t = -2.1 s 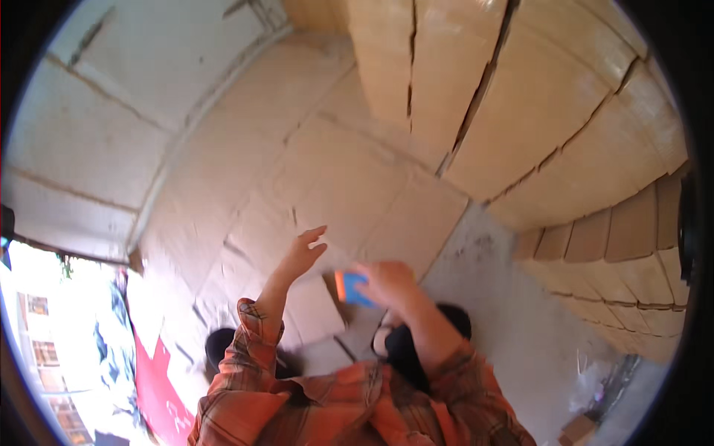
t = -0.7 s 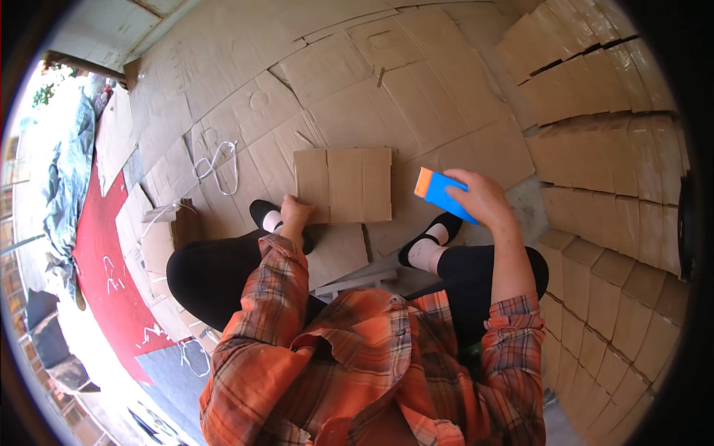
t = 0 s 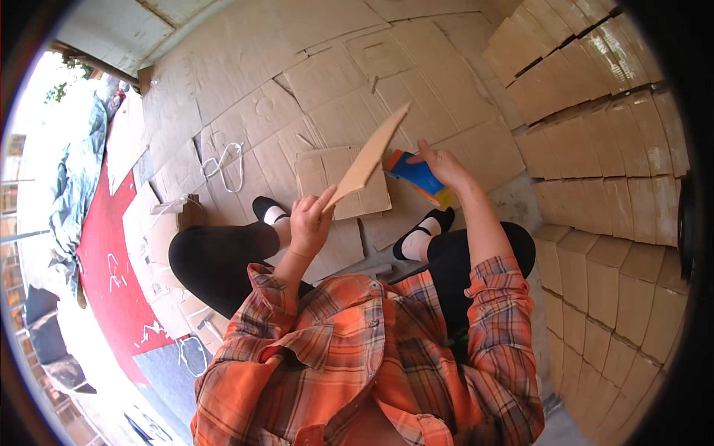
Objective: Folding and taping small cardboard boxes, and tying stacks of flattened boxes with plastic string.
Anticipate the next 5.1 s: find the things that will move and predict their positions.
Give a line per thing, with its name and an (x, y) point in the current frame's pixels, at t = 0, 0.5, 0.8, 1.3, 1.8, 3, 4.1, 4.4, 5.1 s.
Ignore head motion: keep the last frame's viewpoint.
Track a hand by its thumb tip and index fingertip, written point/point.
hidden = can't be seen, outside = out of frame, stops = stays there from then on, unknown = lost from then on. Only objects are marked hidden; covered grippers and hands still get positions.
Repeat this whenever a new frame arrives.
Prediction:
blue and orange tape dispenser: (417, 176) (408, 193) (382, 212) (384, 211) (375, 203) (382, 211) (384, 205) stops
small brown cardboard box: (367, 159) (375, 180) (357, 198) (353, 198) (351, 194) (343, 198) (340, 184) stops
left hand: (329, 207)/(331, 189) (343, 222)/(341, 196) (372, 216)/(357, 186) (358, 212)/(348, 190) (352, 204)/(347, 199) (341, 192)/(324, 174) (341, 218)/(340, 221) (346, 196)/(354, 174) (348, 189)/(349, 164)
right hand: (415, 145)/(413, 162) (392, 167)/(399, 174) (358, 195)/(373, 196) (359, 204)/(369, 197) (362, 188)/(369, 187) (366, 197)/(375, 196) (370, 189)/(379, 190) stops

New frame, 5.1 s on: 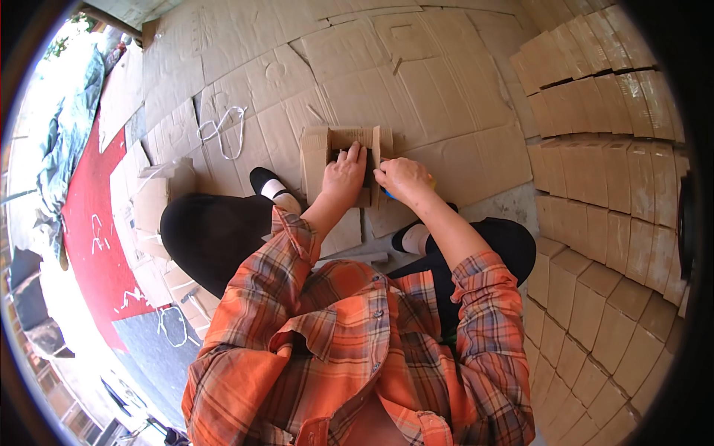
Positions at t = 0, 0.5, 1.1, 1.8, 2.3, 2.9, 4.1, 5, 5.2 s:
blue and orange tape dispenser: (390, 192) (415, 177) (395, 181) (395, 184) (395, 185) (395, 185) (383, 161) stops
small brown cardboard box: (354, 165) (353, 165) (358, 172) (362, 177) (362, 177) (361, 177) (358, 184) stops
left hand: (357, 171)/(362, 146) (379, 149)/(367, 142) (374, 166)/(373, 168) (372, 188)/(359, 156) (369, 191)/(367, 164) (363, 192)/(367, 170) (345, 146)/(356, 155) (325, 146)/(323, 152) (328, 149)/(327, 155)
right hand: (377, 173)/(388, 176) (371, 175)/(384, 177) (377, 162)/(394, 165) (376, 163)/(392, 166) (376, 167)/(393, 169) (376, 166)/(392, 168) (397, 158)/(392, 149) stops

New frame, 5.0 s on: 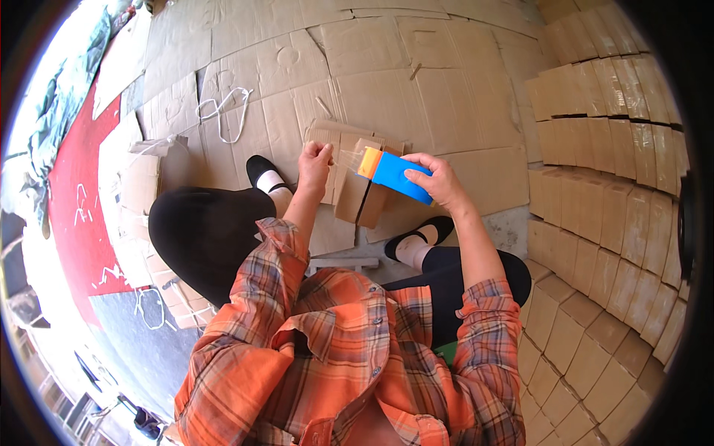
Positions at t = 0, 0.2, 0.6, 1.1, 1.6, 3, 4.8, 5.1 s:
blue and orange tape dispenser: (397, 175) (396, 175) (392, 176) (389, 176) (390, 173) (383, 165) (404, 177) (388, 188)
small brown cardboard box: (363, 190) (363, 190) (363, 190) (364, 192) (368, 189) (355, 170) (361, 157) (360, 157)
left hand: (331, 144)/(328, 150) (333, 148)/(331, 154) (351, 155)/(348, 159) (345, 158)/(354, 157) (387, 212)/(350, 171) (369, 179)/(341, 141) (369, 177)/(368, 142) (368, 179)/(367, 145)
right hand: (407, 174)/(403, 162) (406, 175)/(402, 163) (402, 175)/(400, 161) (399, 172)/(397, 159) (399, 167)/(398, 155) (391, 162)/(391, 144) (405, 167)/(403, 158) (389, 175)/(391, 172)

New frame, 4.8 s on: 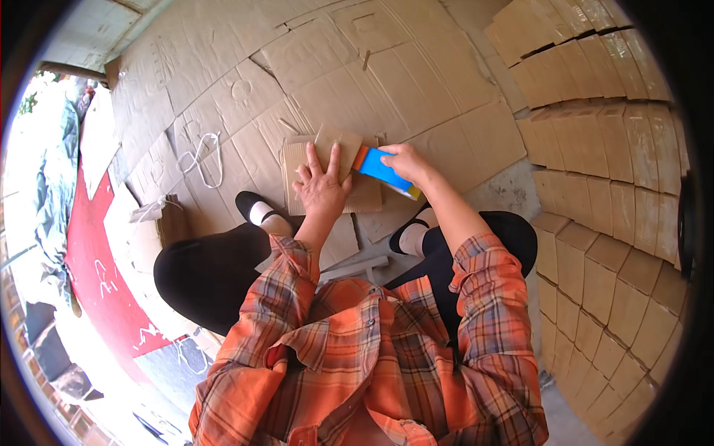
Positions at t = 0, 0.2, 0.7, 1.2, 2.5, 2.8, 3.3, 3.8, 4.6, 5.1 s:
blue and orange tape dispenser: (385, 169) (372, 186) (369, 207) (372, 193) (387, 194) (381, 207) (367, 203) (361, 202) (364, 199) (367, 194)
left hand: (348, 181)/(336, 148) (348, 184)/(336, 151) (347, 178)/(332, 147) (344, 176)/(329, 146) (315, 176)/(341, 180) (334, 186)/(348, 190) (298, 183)/(302, 185) (298, 183)/(300, 185) (310, 190)/(318, 187) (338, 209)/(323, 169)
right hand: (382, 160)/(379, 151) (369, 172)/(371, 169) (363, 194)/(362, 171) (373, 185)/(367, 149) (400, 197)/(394, 167) (391, 210)/(385, 179) (374, 205)/(374, 178) (363, 203)/(365, 180) (366, 197)/(370, 172) (368, 194)/(372, 170)

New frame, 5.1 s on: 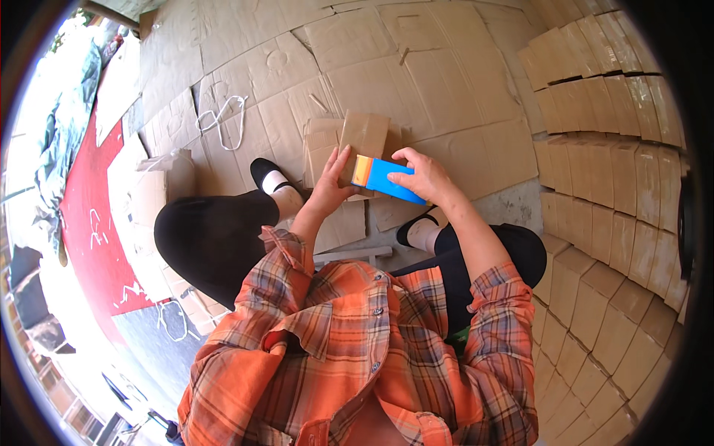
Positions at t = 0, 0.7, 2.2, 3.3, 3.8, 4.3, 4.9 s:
blue and orange tape dispenser: (389, 178) (407, 184) (380, 219) (382, 212) (400, 188) (401, 199) (444, 154)
small brown cardboard box: (363, 148) (364, 151) (363, 149) (363, 142) (348, 139) (374, 141) (367, 159)
left hand: (356, 189)/(350, 147) (352, 184)/(347, 144) (353, 186)/(346, 147) (375, 167)/(335, 134) (360, 171)/(324, 128) (368, 177)/(343, 126) (351, 180)/(375, 139)
right hand: (392, 178)/(398, 157) (414, 186)/(416, 170) (377, 206)/(378, 184) (382, 205)/(381, 172) (397, 181)/(395, 137) (400, 189)/(403, 182) (450, 156)/(457, 146)

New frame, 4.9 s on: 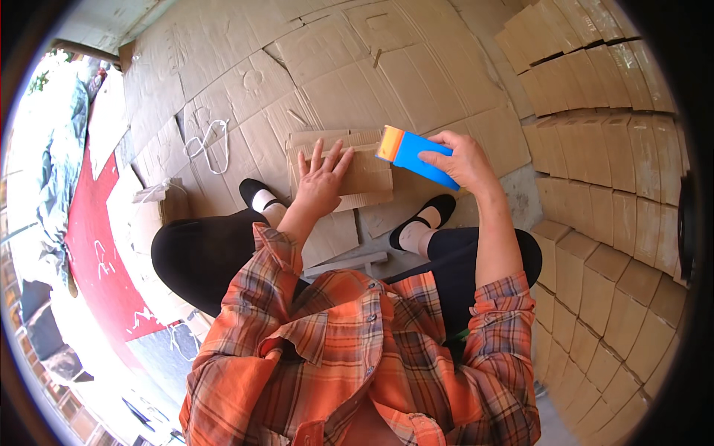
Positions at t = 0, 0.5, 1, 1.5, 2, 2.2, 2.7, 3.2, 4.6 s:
blue and orange tape dispenser: (419, 156) (391, 167) (375, 178) (373, 162) (369, 160) (369, 159) (368, 158) (371, 158) (418, 162)
left hand: (333, 192)/(350, 149) (330, 152)/(348, 156) (321, 168)/(322, 170) (294, 167)/(293, 170) (304, 164)/(305, 166) (311, 163)/(312, 161) (303, 167)/(314, 158) (348, 188)/(318, 156) (379, 189)/(378, 152)
right hand: (426, 157)/(434, 145) (400, 166)/(399, 151) (380, 175)/(392, 169) (369, 162)/(387, 151) (362, 161)/(381, 148) (362, 159)/(383, 147) (363, 157)/(383, 148) (364, 158)/(382, 148) (422, 162)/(433, 155)

